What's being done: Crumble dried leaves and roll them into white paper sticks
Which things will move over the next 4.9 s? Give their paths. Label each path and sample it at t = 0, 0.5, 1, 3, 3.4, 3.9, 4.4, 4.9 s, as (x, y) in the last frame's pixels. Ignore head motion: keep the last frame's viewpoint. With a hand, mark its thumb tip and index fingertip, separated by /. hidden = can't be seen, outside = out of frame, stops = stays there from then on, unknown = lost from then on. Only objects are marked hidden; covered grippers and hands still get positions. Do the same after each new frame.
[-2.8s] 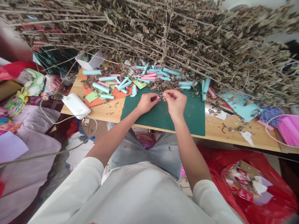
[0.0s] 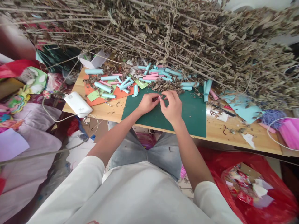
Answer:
white stick: hidden (175, 109) (179, 90) hidden (165, 90) stops
right hand: (162, 99)/(160, 94) (175, 101)/(179, 100) (180, 90)/(178, 89) unknown

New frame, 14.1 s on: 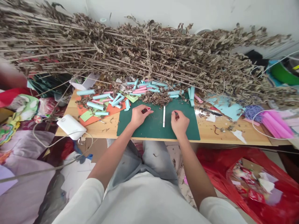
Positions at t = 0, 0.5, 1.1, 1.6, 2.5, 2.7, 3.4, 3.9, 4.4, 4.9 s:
white stick: (164, 116) (164, 116) (164, 115) (181, 118) hidden hidden (181, 117) stops
pink paper tube: (148, 109) (137, 106) (136, 110) stops
left hand: (153, 111)/(149, 111) (140, 108)/(141, 105) (134, 112)/(136, 108) (128, 127)/(126, 128) (154, 114)/(156, 109) (154, 112)/(156, 108) (157, 102)/(157, 100) (154, 102)/(154, 99) (144, 102)/(150, 98) (158, 106)/(161, 104)
right hand: (174, 113)/(173, 112) (174, 112)/(172, 112) (163, 118)/(165, 120) (181, 125)/(181, 127) (170, 103)/(170, 104) (174, 102)/(172, 102) (159, 106)/(160, 103) (162, 100)/(160, 100) (154, 107)/(154, 106) (161, 106)/(159, 107)

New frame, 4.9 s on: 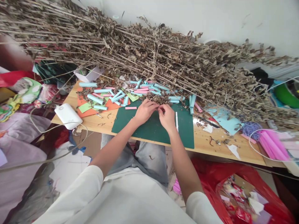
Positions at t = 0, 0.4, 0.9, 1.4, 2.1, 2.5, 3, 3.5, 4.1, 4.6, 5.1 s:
pinch of dried leaves: (158, 107) (156, 111) (153, 116) (154, 120) (153, 119) (154, 118) (153, 118) (155, 113) stops
left hand: (157, 109)/(160, 107) (149, 105)/(152, 104) (151, 119)/(154, 115) (153, 121)/(155, 119) (152, 119)/(153, 119) (151, 119)/(152, 118) (151, 119)/(153, 118) (152, 113)/(155, 112) (152, 113)/(153, 113) stops
right hand: (160, 108)/(158, 110) (160, 112)/(158, 113) (156, 119)/(153, 117) (156, 121)/(153, 121) (155, 120)/(153, 119) (157, 120)/(154, 119) (156, 119)/(153, 120) (156, 116)/(154, 113) stops

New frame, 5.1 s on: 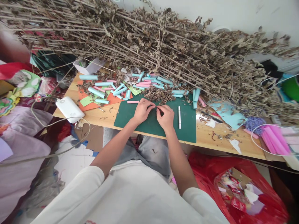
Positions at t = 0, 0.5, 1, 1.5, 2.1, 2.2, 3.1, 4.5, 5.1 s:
left hand: (154, 106)/(155, 107) (155, 107)/(156, 108) (155, 107)/(156, 107) (155, 108)/(156, 108) (154, 108)/(156, 106) (154, 108)/(156, 106) (154, 108)/(156, 107) (158, 97)/(158, 98) (154, 92)/(155, 92)
right hand: (158, 109)/(156, 108) (159, 109)/(157, 110) (157, 109)/(156, 108) (159, 109)/(157, 109) (157, 109)/(156, 109) (158, 109)/(156, 109) (157, 109)/(156, 109) (157, 109)/(158, 112) (162, 107)/(162, 104)

